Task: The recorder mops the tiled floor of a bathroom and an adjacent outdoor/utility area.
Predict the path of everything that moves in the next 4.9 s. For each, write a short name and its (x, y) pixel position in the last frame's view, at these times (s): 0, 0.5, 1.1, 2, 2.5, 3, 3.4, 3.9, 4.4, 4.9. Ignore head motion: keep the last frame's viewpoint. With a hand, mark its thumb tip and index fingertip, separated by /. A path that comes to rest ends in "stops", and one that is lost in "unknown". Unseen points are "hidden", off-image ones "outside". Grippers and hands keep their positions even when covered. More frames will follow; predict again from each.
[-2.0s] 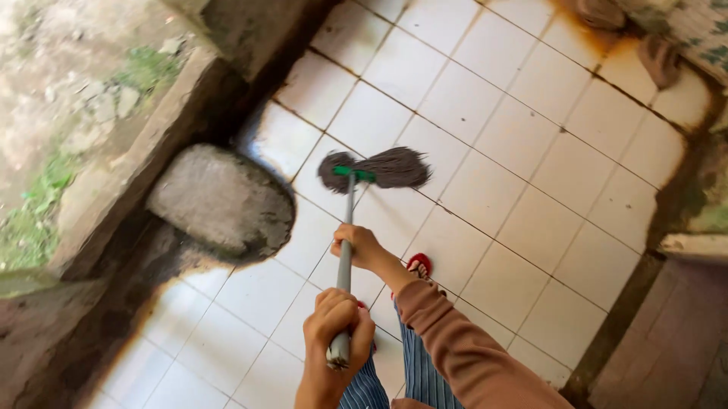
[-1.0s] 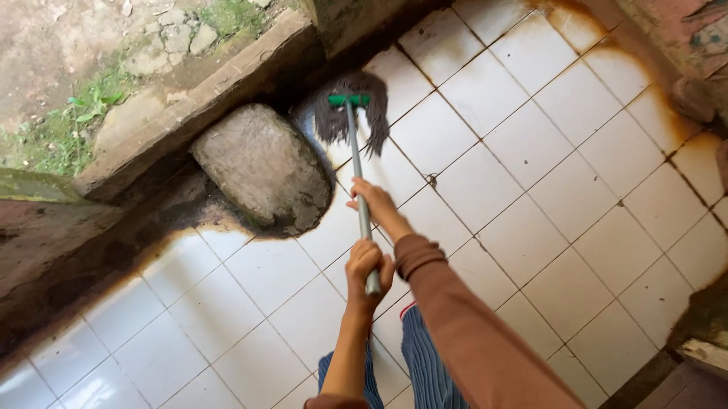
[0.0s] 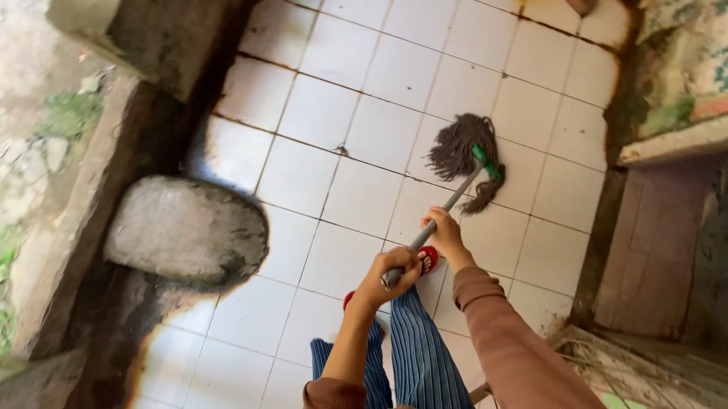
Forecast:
string mop with gray handle and green clamp: (464, 187) (420, 190) (625, 137) (712, 250) (669, 182) (673, 171) (577, 180) (453, 102) (523, 53) (603, 7)
left hand: (417, 268)/(403, 272) (387, 282)/(364, 295) (603, 199)/(597, 197) (707, 263)/(701, 254) (698, 221)/(695, 210) (678, 229)/(672, 230) (592, 259)/(586, 253) (416, 185)/(399, 186) (486, 107)/(471, 103) (593, 52)/(588, 47)
right hand: (420, 218)/(427, 222) (346, 227)/(356, 232) (544, 165)/(551, 172) (623, 249)/(622, 255) (568, 196)/(573, 207) (594, 198)/(606, 205) (494, 213)/(499, 218) (399, 146)/(410, 153) (457, 114)/(474, 96) (544, 92)/(570, 77)

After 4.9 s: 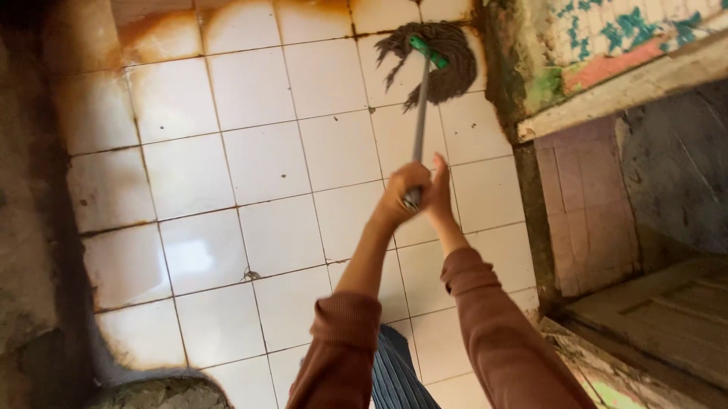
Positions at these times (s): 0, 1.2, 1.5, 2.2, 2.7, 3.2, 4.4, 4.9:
string mop with gray handle and green clamp: (423, 91) (370, 218) (228, 371) (95, 97) (79, 163) outside outside outside
left hand: (432, 188)/(423, 189) outside outside (204, 175)/(196, 192) (62, 313)/(60, 327) outside outside outside
right hand: (414, 174)/(432, 153) (353, 270)/(362, 267) outside (266, 187)/(248, 154) (151, 240)/(151, 225) (15, 267)/(41, 260) outside (8, 167)/(27, 166)

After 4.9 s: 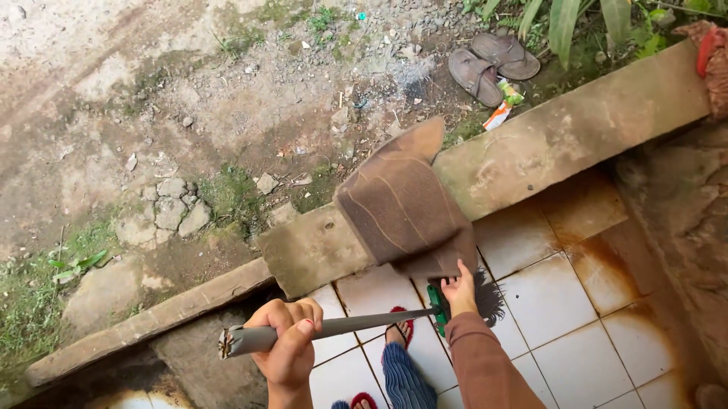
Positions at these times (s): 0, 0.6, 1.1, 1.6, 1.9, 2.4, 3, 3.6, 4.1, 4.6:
string mop with gray handle and green clamp: (387, 318) (383, 377) outside outside outside outside outside outside outside outside
brown rectangular doormat: (406, 207) (401, 85) (407, 183) (498, 352) outside outside outside outside outside outside
left hand: (305, 323)/(285, 340) (324, 310)/(308, 326) (335, 365)/(316, 382) outside outside outside outside outside outside outside
right hand: (459, 260)/(458, 260) (413, 101)/(425, 124) (416, 152)/(424, 176) outside outside outside outside outside outside outside

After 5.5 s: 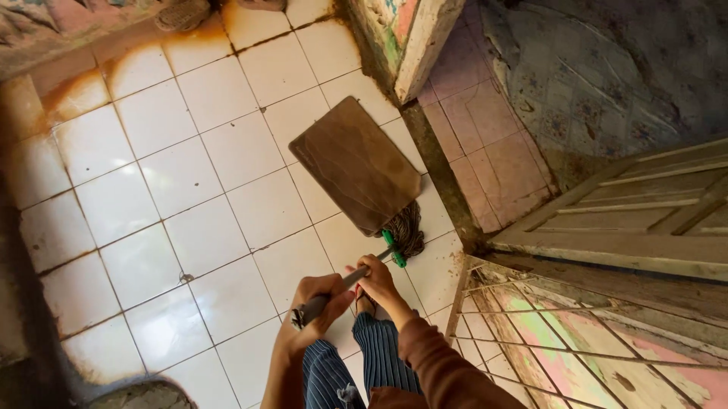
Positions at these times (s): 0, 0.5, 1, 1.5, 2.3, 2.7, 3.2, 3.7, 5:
string mop with gray handle and green clamp: (382, 256) (441, 230) (307, 347) (149, 346) (141, 213) (62, 282) (9, 189) (47, 264) outside
left hand: (350, 293)/(330, 309) (395, 300)/(384, 303) outside outside (108, 323)/(106, 326) outside (85, 237)/(83, 252) (89, 365)/(65, 391) (8, 185)/outside
right hand: (344, 280)/(354, 267) (399, 263)/(410, 252) (295, 340)/(307, 345) (180, 367)/(188, 362) (167, 267)/(180, 266) (86, 339)/(104, 334) (154, 221)/(125, 188) (109, 312)/(119, 312) (59, 185)/(64, 177)

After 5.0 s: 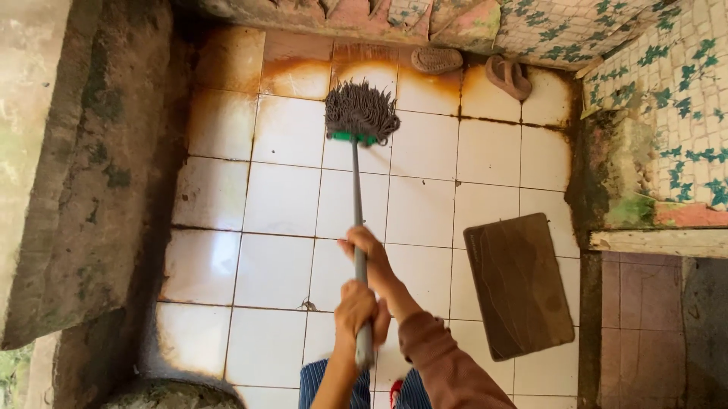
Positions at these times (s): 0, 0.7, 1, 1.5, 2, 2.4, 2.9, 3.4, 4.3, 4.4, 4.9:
string mop with gray handle and green clamp: (356, 170) (325, 193) (320, 159) (341, 182) (458, 249) (524, 240) (342, 386) outside outside outside outside
left hand: (381, 298)/(371, 316) (369, 315)/(359, 336) (352, 216)/(347, 233) (371, 311)/(355, 330) (412, 368)/(392, 357) (499, 341)/(492, 339) outside outside outside outside outside
right hand: (339, 246)/(347, 239) (317, 256)/(324, 236) (322, 254)/(346, 214) (332, 237)/(340, 225) (402, 274)/(411, 285) (474, 269)/(486, 252) (293, 401)/(308, 396) outside outside outside outside

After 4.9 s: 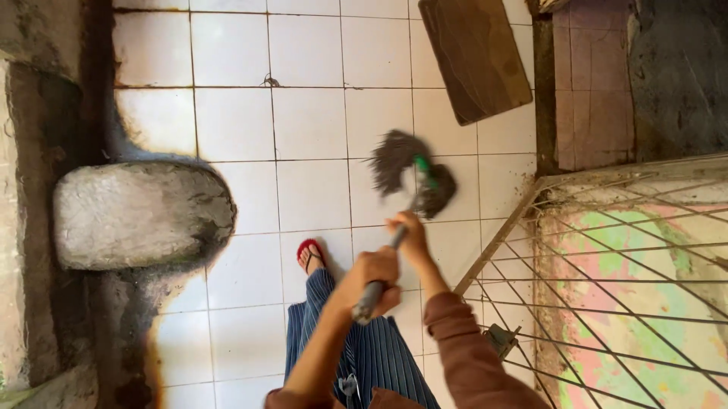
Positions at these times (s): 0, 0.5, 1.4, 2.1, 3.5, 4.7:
string mop with gray handle and green clamp: (412, 204) (345, 236) (460, 238) (288, 183) outside outside
left hand: (391, 289)/(380, 287) (284, 373)/(270, 380) (418, 341)/(409, 342) (292, 283)/(286, 310) outside outside
right hand: (386, 222)/(397, 228) (308, 266)/(319, 269) (418, 251)/(424, 254) (265, 215)/(277, 217) outside outside

